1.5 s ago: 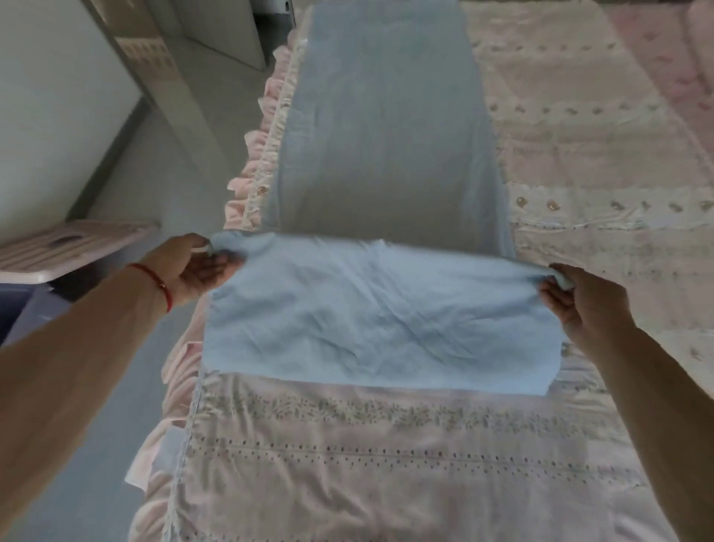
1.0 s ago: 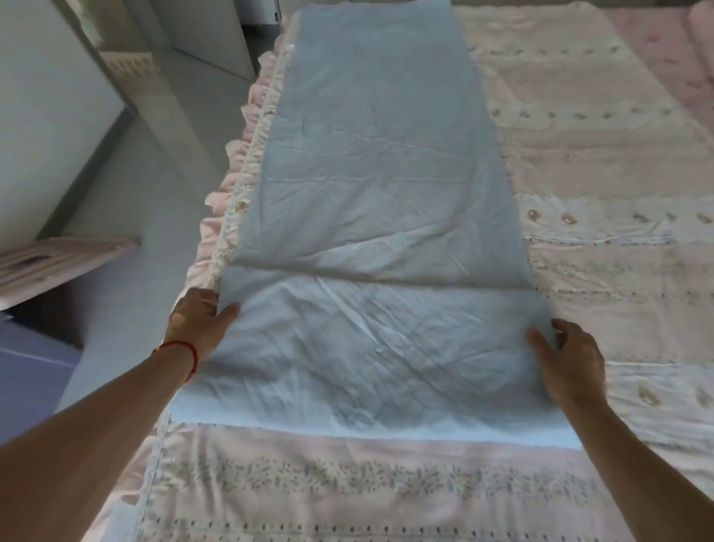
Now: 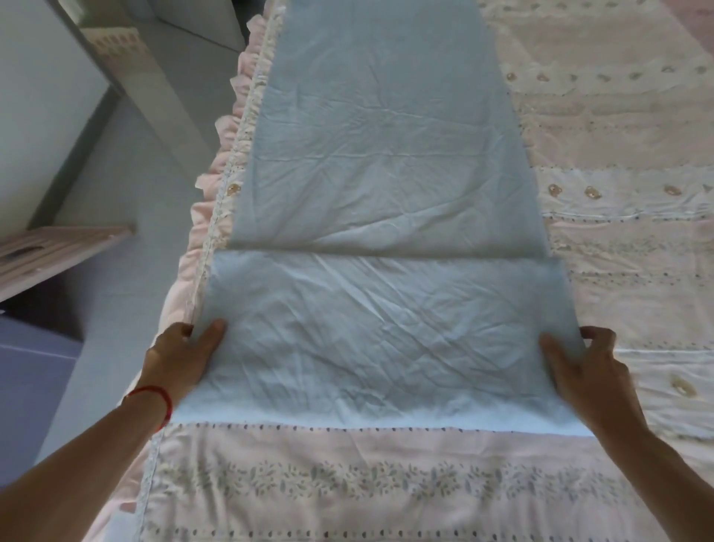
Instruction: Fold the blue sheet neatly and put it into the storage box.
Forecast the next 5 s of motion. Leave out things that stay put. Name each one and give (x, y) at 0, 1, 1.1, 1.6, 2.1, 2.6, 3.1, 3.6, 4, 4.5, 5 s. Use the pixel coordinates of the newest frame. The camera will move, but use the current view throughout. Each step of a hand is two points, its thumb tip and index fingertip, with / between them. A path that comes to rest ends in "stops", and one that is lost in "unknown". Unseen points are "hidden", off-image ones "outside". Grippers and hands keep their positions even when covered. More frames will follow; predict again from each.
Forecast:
light blue sheet: (385, 240) (383, 234) (380, 227) (368, 200) (380, 189) (371, 192) (379, 206) (375, 184) (364, 82) (401, 78) (389, 138)
left hand: (225, 319)/(205, 343) (330, 301)/(324, 264) (328, 307)/(325, 270) (326, 309)/(326, 275) (334, 308)/(333, 276) (354, 296)/(394, 288) (368, 300)/(401, 286) (352, 299)/(399, 291) (431, 153)/(403, 187) (418, 144)/(417, 163) (455, 134)/(457, 147)
right hand: (543, 335)/(579, 341) (358, 319)/(389, 285) (355, 320)/(386, 283) (443, 278)/(483, 267) (387, 341)/(436, 338) (394, 347)/(440, 346) (395, 340)/(442, 342) (347, 364)/(368, 391) (354, 180)/(392, 179) (332, 173)/(362, 193) (320, 218)/(336, 230)

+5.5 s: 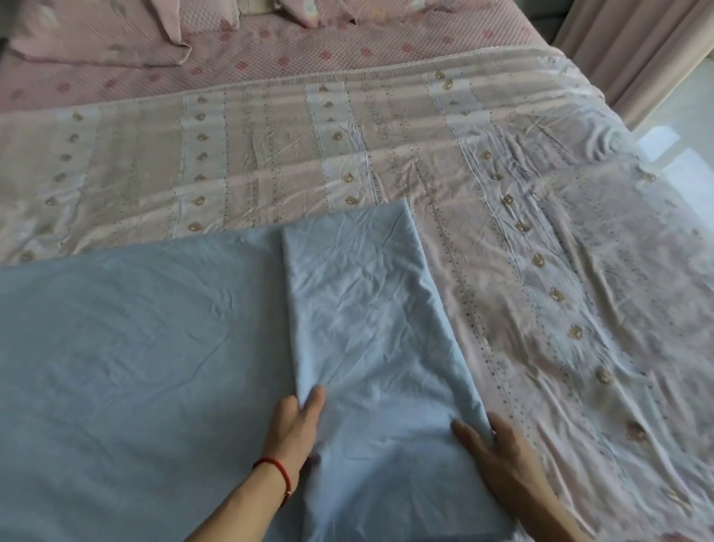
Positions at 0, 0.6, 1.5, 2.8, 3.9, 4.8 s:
light blue sheet: (245, 374) (227, 396) (318, 381) (5, 416) (17, 432) outside
left hand: (324, 381)/(321, 402) (336, 465)/(322, 470) (298, 262)/(297, 259) (118, 424)/(130, 421) (151, 399)/(145, 358) outside
right hand: (450, 422)/(467, 432) (442, 467)/(464, 449) (442, 386)/(454, 399) (79, 476)/(120, 432) (248, 402)/(276, 412) outside

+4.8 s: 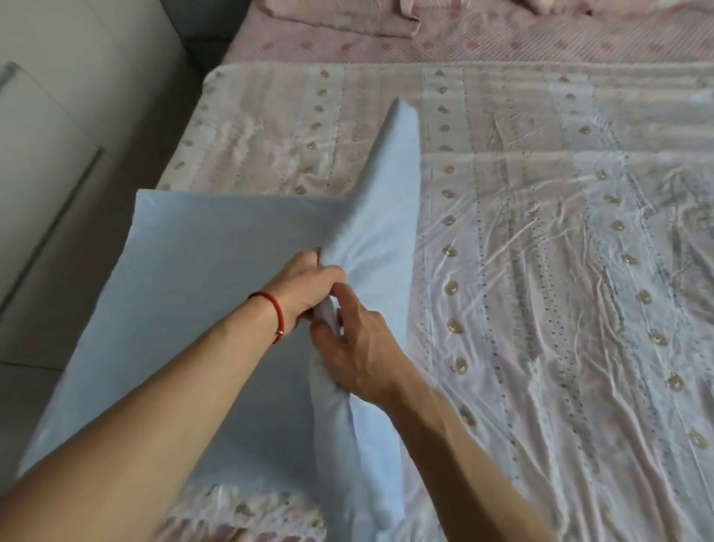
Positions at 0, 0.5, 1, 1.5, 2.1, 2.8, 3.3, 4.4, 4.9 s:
light blue sheet: (262, 279) (239, 328) (218, 337) (232, 297) (271, 293) (232, 322) (230, 328) (182, 319) outside
left hand: (346, 278)/(351, 275) (235, 324)/(233, 337) (236, 369)/(225, 374) (304, 266)/(296, 239) (302, 224)/(302, 197) (256, 416)/(261, 374) (250, 414)/(254, 387) (204, 424)/(231, 358) outside
right hand: (317, 319)/(320, 296) (325, 325)/(343, 288) (333, 292)/(343, 255) (320, 233)/(346, 204) (326, 232)/(351, 204) (309, 445)/(330, 402) (341, 397)/(377, 390) (341, 257)/(339, 232) outside

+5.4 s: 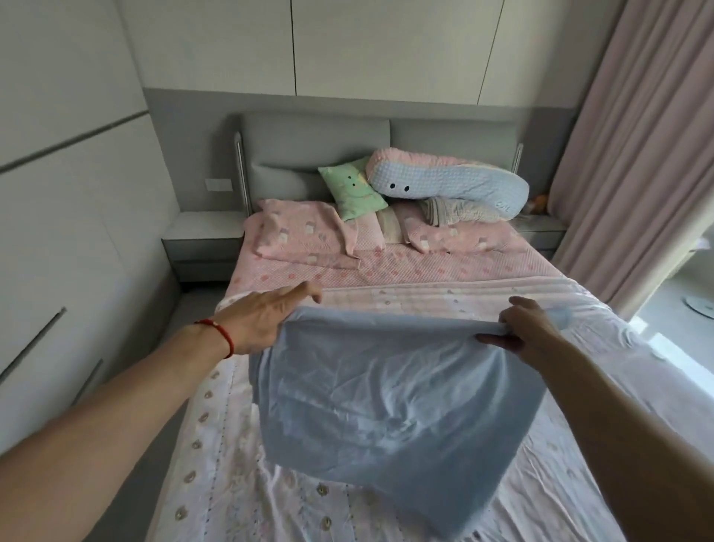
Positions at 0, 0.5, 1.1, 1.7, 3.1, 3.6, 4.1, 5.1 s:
light blue sheet: (402, 402) (442, 315) (414, 386) (398, 468) (401, 514) (389, 465) (392, 457) (399, 498)
left hand: (270, 321)/(318, 301) (321, 241)/(362, 232) (319, 428)/(323, 411) outside (324, 502)/(307, 488) (306, 409)/(303, 398) (309, 407)/(304, 401) (365, 496)/(359, 472)
right hand: (497, 326)/(502, 300) (506, 243)/(506, 233) (485, 413)/(487, 386) (511, 500)/(524, 511) (459, 473)/(468, 449) (430, 389)/(431, 380) (434, 387)/(435, 378) (419, 491)/(414, 467)

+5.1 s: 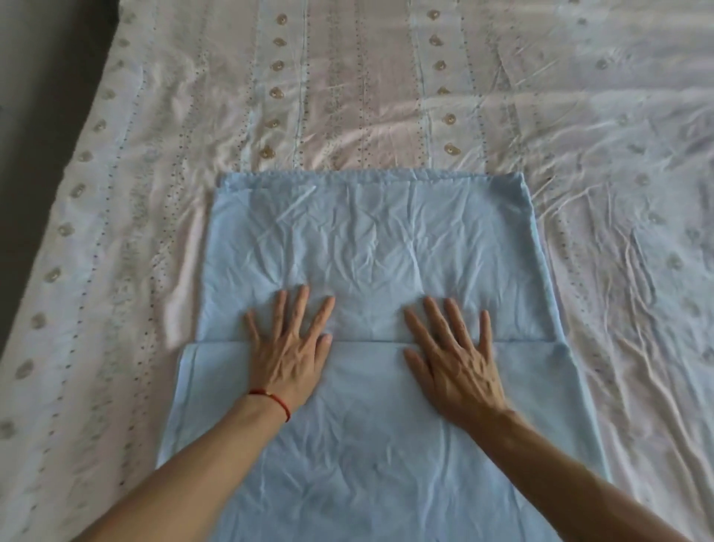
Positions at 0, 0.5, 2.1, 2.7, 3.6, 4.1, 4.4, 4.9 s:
light blue sheet: (376, 352) (369, 391) (358, 395) (371, 337) (373, 333) (258, 333) (253, 333) (266, 327)
left hand: (322, 341)/(322, 305) (198, 507)/(166, 491) (38, 331)/(87, 326) (268, 281)/(263, 247) (373, 332)/(374, 286) (192, 321)/(202, 338) (189, 320)/(187, 322) (234, 326)/(223, 282)
right hand: (411, 351)/(413, 312) (546, 511)/(597, 503) (623, 301)/(609, 313) (463, 301)/(479, 263) (511, 340)/(502, 317) (156, 375)/(183, 347) (267, 327)/(279, 276) (274, 288)/(300, 245)

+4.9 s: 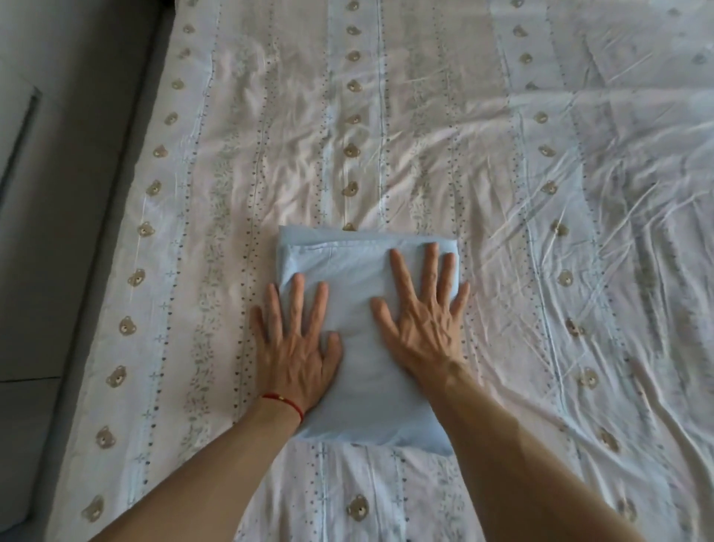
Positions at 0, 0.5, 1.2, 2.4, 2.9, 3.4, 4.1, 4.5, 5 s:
light blue sheet: (366, 338) (366, 332) (367, 335) hidden hidden hidden hidden hidden outside
left hand: (330, 335)/(316, 290) (332, 329)/(316, 279) (302, 339)/(265, 321) unknown
right hand: (377, 298)/(400, 253) (378, 308)/(404, 258) (433, 354)/(463, 338) unknown

